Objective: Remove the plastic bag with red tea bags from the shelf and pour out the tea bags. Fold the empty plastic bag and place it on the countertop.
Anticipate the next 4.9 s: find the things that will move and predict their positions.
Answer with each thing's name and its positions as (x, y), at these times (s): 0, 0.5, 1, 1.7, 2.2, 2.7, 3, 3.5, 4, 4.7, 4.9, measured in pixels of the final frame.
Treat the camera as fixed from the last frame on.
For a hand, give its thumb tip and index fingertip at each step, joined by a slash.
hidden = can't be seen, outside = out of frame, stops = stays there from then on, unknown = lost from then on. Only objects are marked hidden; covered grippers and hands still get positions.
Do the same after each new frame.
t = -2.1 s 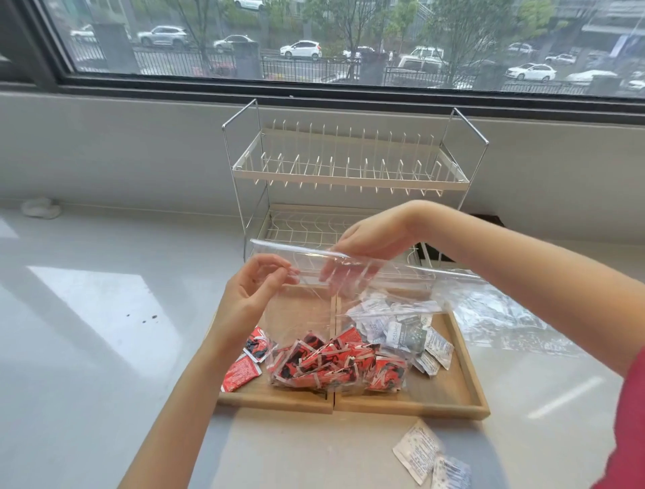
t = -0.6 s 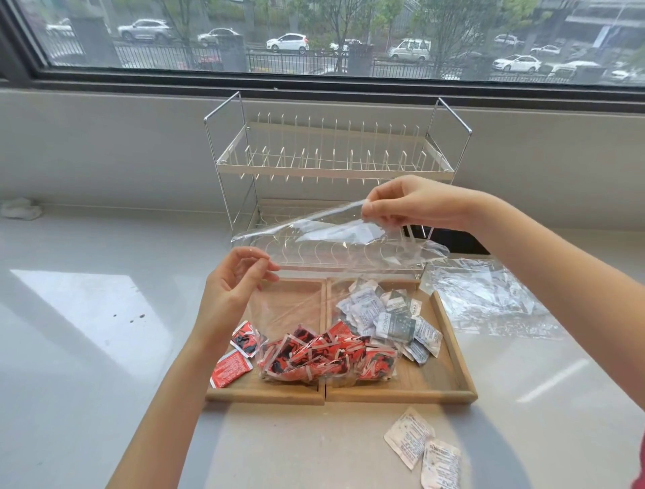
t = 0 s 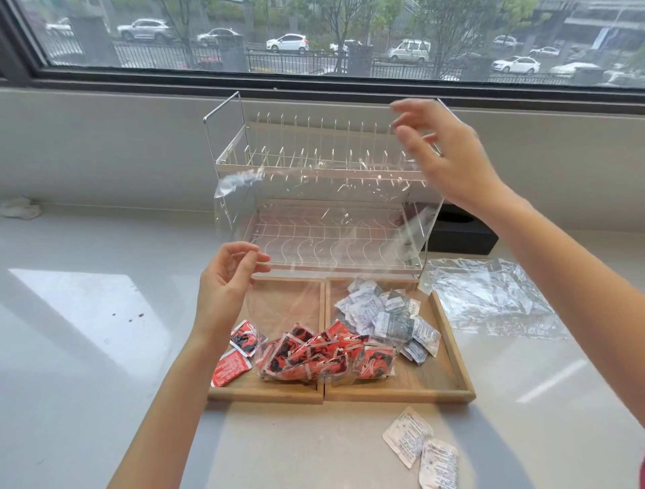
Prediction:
clear plastic bag: (324, 277) (321, 273) (333, 278) (301, 276) (283, 309) (276, 310) (273, 312) (269, 291) (256, 253) (300, 193) (324, 211)
bunch of red tea bags: (324, 356) (324, 356) (326, 354) (297, 349) (280, 362) (267, 347) (268, 343) (269, 324) (262, 316) (269, 338) (269, 338)
left hand: (256, 251)/(261, 251) (251, 243)/(259, 237) (299, 374)/(273, 330) (259, 349)/(246, 330) (257, 403)/(225, 351) (213, 371)/(220, 340) (209, 350)/(221, 344) (185, 274)/(190, 269) (151, 194)/(158, 195) (187, 131)/(191, 123) (218, 191)/(217, 173)
right hand: (406, 126)/(402, 105) (364, 340)/(388, 294) (356, 371)/(369, 318) (347, 347)/(366, 305) (334, 363)/(352, 318) (336, 340)/(328, 324) (340, 311)/(329, 306) (336, 244)/(334, 251) (334, 181)/(333, 197) (400, 104)/(391, 121) (428, 156)/(420, 157)

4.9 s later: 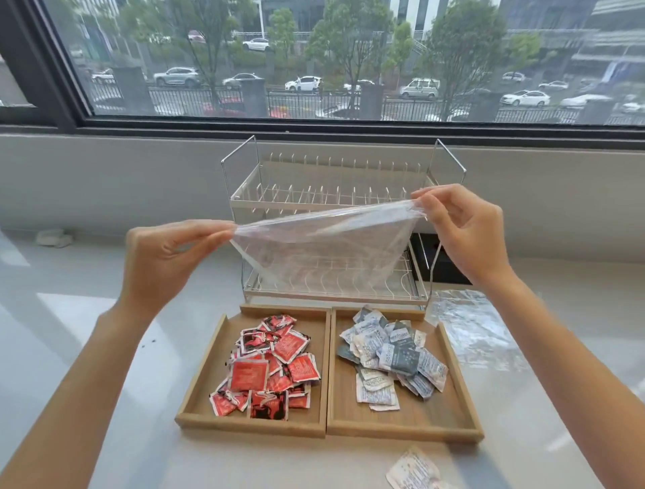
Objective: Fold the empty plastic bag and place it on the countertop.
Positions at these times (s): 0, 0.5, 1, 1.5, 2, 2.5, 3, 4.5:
clear plastic bag: (324, 247) (360, 358) (357, 363) (352, 364) (350, 383) (355, 373) (348, 356) (383, 377)
left hand: (229, 230)/(229, 214) (288, 375)/(293, 384) (282, 388)/(282, 364) (296, 338)/(283, 326) (289, 340)/(289, 314) (281, 338)/(286, 317) (273, 326)/(279, 314) (308, 351)/(311, 349)
right hand: (421, 197)/(414, 197) (444, 356)/(436, 361) (437, 382)/(438, 376) (413, 334)/(422, 329) (416, 344)/(423, 332) (421, 331)/(422, 322) (424, 323)/(420, 310) (438, 300)/(438, 295)

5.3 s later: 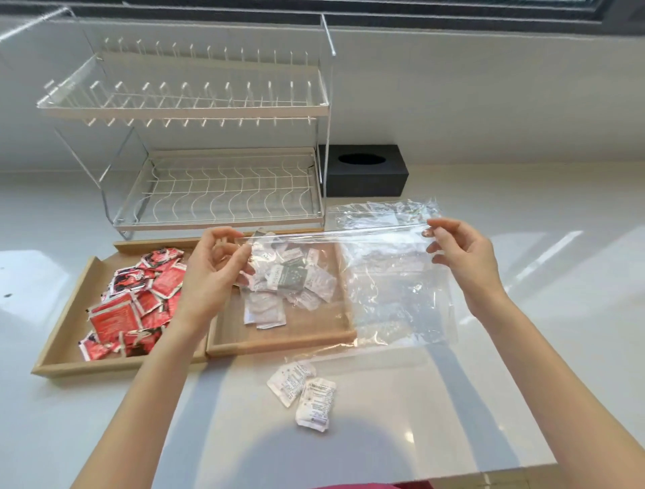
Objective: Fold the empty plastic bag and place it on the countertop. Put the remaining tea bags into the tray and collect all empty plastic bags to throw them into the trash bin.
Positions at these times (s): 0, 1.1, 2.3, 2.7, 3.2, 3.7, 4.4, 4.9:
clear plastic bag: (348, 289) (400, 236) (391, 241) (389, 241) (398, 236) stops
left hand: (253, 247)/(248, 234) (361, 212)/(341, 189) (378, 223)/(355, 207) (375, 225)/(355, 209) (377, 222)/(356, 202) (348, 278)/(334, 256) (294, 378)/(279, 357) (297, 377)/(294, 372)
right hand: (438, 230)/(430, 220) (446, 202)/(445, 188) (406, 221)/(410, 201) (407, 223)/(411, 202) (412, 221)/(414, 194) (382, 280)/(378, 254) (318, 397)/(321, 373) (318, 389)/(316, 382)

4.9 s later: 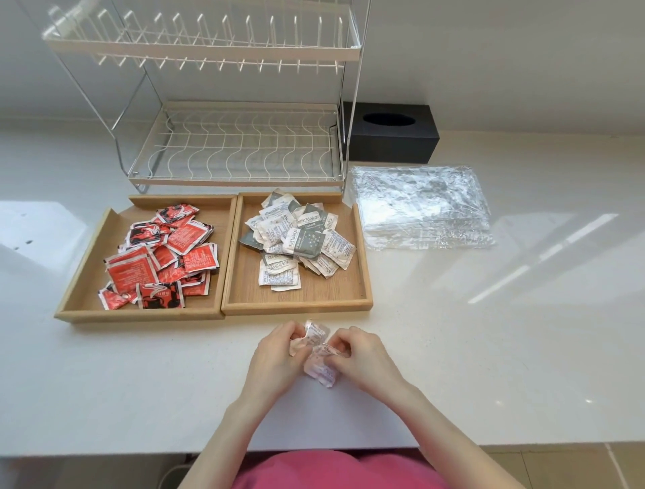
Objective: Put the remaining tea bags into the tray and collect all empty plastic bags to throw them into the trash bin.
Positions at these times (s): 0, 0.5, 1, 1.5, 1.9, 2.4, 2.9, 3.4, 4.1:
clear plastic bag: (421, 207) (421, 207) (421, 207) (421, 207) (421, 207) (421, 206) (411, 211) (424, 208) (445, 212)
stack of empty clear plastic bags: (421, 210) (421, 210) (421, 210) (421, 210) (421, 210) (419, 209) (410, 214) (421, 212) (438, 215)
white tea bag: (308, 338) (290, 276) stops
white tea bag: (321, 366) (333, 273) stops
left hand: (308, 341)/(305, 336) (287, 271)/(290, 271) (285, 273)/(287, 257) (355, 236)/(352, 213) (405, 223)/(394, 204) (426, 242)/(416, 200) (420, 243)/(411, 210) (414, 231)/(411, 201) (436, 211)/(403, 212)
right hand: (328, 353)/(327, 347) (342, 269)/(336, 264) (339, 263)/(333, 250) (399, 250)/(403, 210) (452, 225)/(450, 196) (438, 184)/(435, 162) (423, 194)/(421, 168) (442, 197)/(438, 188) (475, 219)/(485, 209)

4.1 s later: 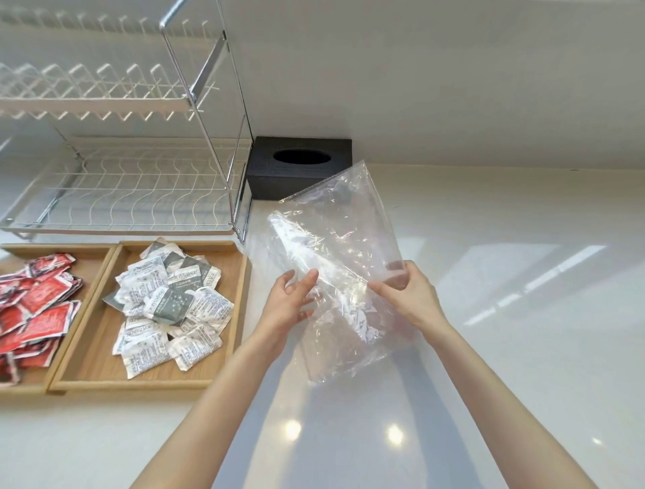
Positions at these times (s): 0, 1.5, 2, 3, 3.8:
clear plastic bag: (338, 270) outside outside outside outside
stack of empty clear plastic bags: (333, 272) outside outside outside outside
left hand: (314, 273)/(294, 268) outside outside outside outside
right hand: (367, 281)/(384, 268) outside outside outside outside

